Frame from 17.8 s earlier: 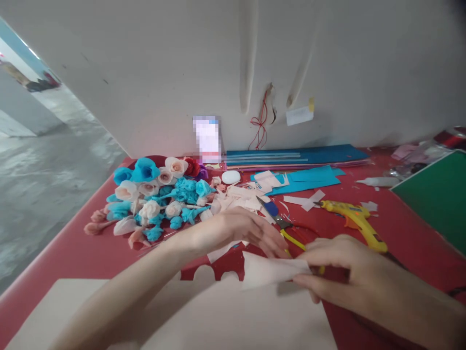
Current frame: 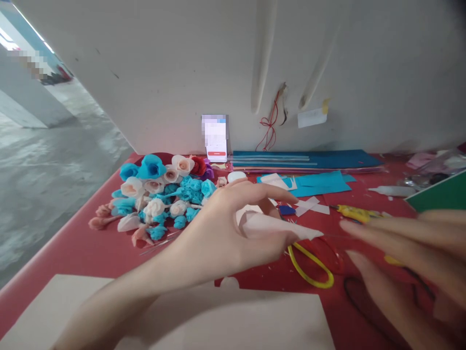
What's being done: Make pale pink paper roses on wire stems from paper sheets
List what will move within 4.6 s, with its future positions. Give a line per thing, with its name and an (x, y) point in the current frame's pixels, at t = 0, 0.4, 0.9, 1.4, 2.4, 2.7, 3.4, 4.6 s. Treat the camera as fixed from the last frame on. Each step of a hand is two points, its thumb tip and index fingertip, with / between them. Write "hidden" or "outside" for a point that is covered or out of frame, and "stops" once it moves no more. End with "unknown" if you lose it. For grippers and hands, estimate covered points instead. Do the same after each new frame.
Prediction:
pale pink paper rose on wire stem: (275, 227) (280, 242) (298, 202) (298, 202) (297, 197) (299, 201) (291, 213) (298, 197)
left hand: (290, 232)/(295, 207) (292, 252)/(299, 227) (308, 235)/(300, 198) (309, 223)/(303, 240) (312, 220)/(308, 236) (315, 226)/(310, 233) (321, 239)/(308, 237) (308, 219)/(293, 204)
right hand: (356, 252)/(333, 232) (306, 248)/(300, 250) (292, 234)/(299, 259) (292, 255)/(289, 259) (297, 237)/(298, 244) (317, 239)/(307, 235) (327, 240)/(313, 227) (307, 230)/(287, 246)

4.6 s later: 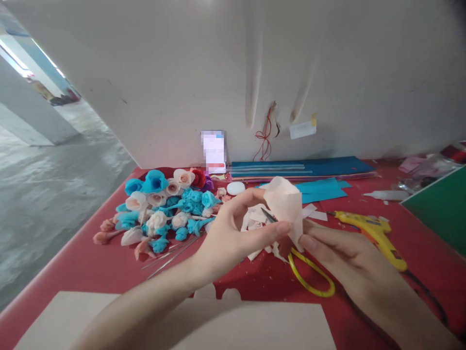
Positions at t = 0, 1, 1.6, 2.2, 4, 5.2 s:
pale pink paper rose on wire stem: (286, 206) (290, 208) (297, 235) (290, 263) (295, 283) (294, 266)
left hand: (294, 226)/(283, 212) (271, 215)/(287, 212) (283, 237)/(300, 239) (293, 257)/(287, 268) (295, 268)/(297, 276) (276, 254)/(306, 240)
right hand: (296, 236)/(279, 252) (301, 227)/(294, 220) (313, 238)/(303, 236) (299, 262)/(300, 274) unknown

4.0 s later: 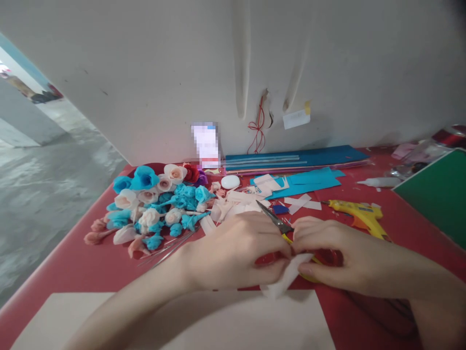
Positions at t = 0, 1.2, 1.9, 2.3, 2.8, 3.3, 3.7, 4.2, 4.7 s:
pale pink paper rose on wire stem: (287, 273) (285, 256) (294, 242) (313, 244) (300, 230) (290, 222) (286, 226) (284, 223) (278, 225)
left hand: (287, 258)/(289, 266) (267, 246)/(297, 230) (269, 237)/(294, 219) (287, 249)/(297, 227) (301, 252)/(281, 243) (294, 242)/(275, 232) (286, 238)/(272, 236) (285, 234)/(277, 230) (259, 225)/(281, 247)

